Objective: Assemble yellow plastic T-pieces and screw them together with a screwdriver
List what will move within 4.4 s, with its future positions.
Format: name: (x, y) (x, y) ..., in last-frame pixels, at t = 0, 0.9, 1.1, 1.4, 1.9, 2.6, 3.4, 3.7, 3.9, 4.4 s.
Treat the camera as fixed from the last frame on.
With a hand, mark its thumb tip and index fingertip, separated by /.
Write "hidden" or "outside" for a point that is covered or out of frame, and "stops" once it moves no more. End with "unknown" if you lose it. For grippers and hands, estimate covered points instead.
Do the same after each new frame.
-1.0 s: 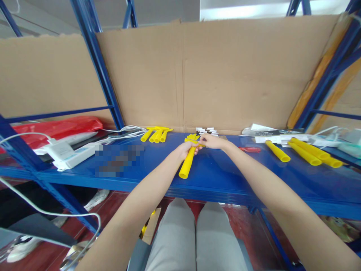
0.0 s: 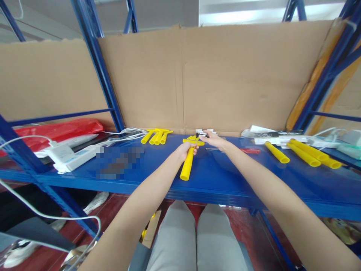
red-handled screwdriver: (243, 151) (240, 147) (239, 146) (235, 141) stops

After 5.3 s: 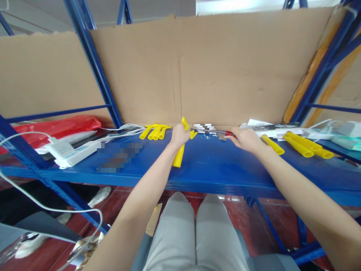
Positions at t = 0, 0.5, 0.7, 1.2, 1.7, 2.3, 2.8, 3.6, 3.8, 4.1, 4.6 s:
left hand: (186, 131)/(187, 131) (186, 130)/(186, 130) (186, 130)/(187, 130) (185, 133)/(187, 134) (186, 134)/(187, 136) (185, 138)/(187, 140) stops
right hand: (226, 135)/(227, 132) (225, 135)/(227, 132) (228, 134)/(228, 133) (225, 135)/(226, 134) (226, 136)/(227, 134) (224, 138)/(224, 137) stops

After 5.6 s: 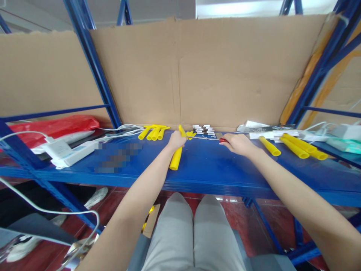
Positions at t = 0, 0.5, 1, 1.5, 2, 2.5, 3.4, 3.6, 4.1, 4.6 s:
yellow plastic T-piece: (178, 152) (178, 152) (178, 152) (178, 153) (178, 153) (180, 149) (187, 152) stops
red-handled screwdriver: (219, 139) (220, 140) (219, 140) (220, 140) (220, 141) (224, 144) (231, 140) stops
left hand: (184, 140)/(186, 142) (185, 140)/(187, 142) (184, 139)/(186, 141) (186, 139)/(188, 142) (186, 141)/(188, 142) (188, 143)/(190, 140) (192, 147)/(193, 137) (192, 147)/(194, 137) (192, 148)/(195, 138) (193, 148)/(197, 139)
right hand: (220, 141)/(221, 141) (223, 141)/(223, 140) (220, 142)/(222, 141) (222, 142)/(222, 140) (220, 143)/(222, 143) (224, 145)/(223, 147) (206, 140)/(206, 140) (205, 139)/(205, 140) (204, 137)/(206, 140) (197, 142)/(199, 142)

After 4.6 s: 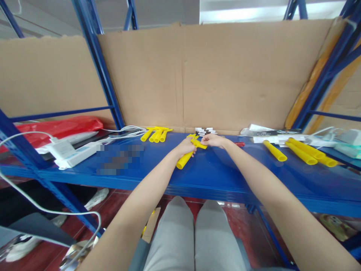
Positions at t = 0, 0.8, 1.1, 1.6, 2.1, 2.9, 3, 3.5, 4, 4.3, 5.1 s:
yellow plastic T-piece: (188, 156) (190, 154) (190, 154) (191, 155) (190, 154) (198, 140) (198, 140) (200, 137) (193, 150) (194, 153) (195, 157)
left hand: (196, 151)/(200, 142) (198, 151)/(201, 140) (199, 152)/(203, 141) (199, 152)/(201, 136) (198, 151)/(202, 138) (196, 146)/(203, 139) (196, 147)/(204, 139) (197, 145)/(206, 138) (200, 137)/(199, 129) (201, 142)/(198, 135) (203, 147)/(203, 142)
right hand: (200, 145)/(202, 145) (203, 145)/(200, 141) (204, 146)/(201, 142) (206, 144)/(203, 142) (205, 144)/(201, 141) (203, 140)/(197, 136) (203, 140)/(197, 136) (204, 137)/(199, 133) (213, 132)/(211, 132) (218, 138)/(215, 139) (218, 141)/(217, 142)

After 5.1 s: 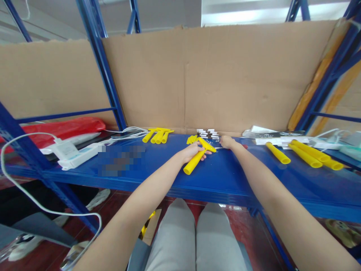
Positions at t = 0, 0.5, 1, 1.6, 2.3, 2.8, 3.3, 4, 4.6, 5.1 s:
red-handled screwdriver: (244, 147) (244, 147) (244, 147) (244, 147) (244, 147) (244, 147) (243, 143) (242, 136) (238, 139) (239, 139)
left hand: (204, 148)/(205, 143) (205, 149)/(207, 145) (206, 150)/(208, 145) (205, 150)/(207, 144) (204, 144)/(201, 138) (204, 142)/(200, 137) (204, 143)/(200, 137) (205, 146)/(203, 141) stops
right hand: (220, 142)/(218, 143) (207, 140)/(207, 144) (206, 142)/(207, 147) (205, 141)/(205, 147) (200, 134)/(200, 134) (219, 132)/(216, 132) unknown

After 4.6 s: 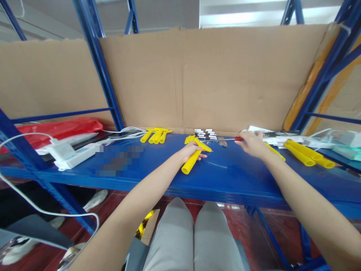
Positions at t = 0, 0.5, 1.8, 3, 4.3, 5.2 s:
yellow plastic T-piece: (193, 158) (193, 158) (188, 156) (184, 152) stops
red-handled screwdriver: (235, 139) (235, 138) (232, 138) (229, 142) stops
left hand: (205, 148)/(201, 143) (203, 148)/(202, 143) (196, 143)/(195, 134) (192, 139)/(193, 128) stops

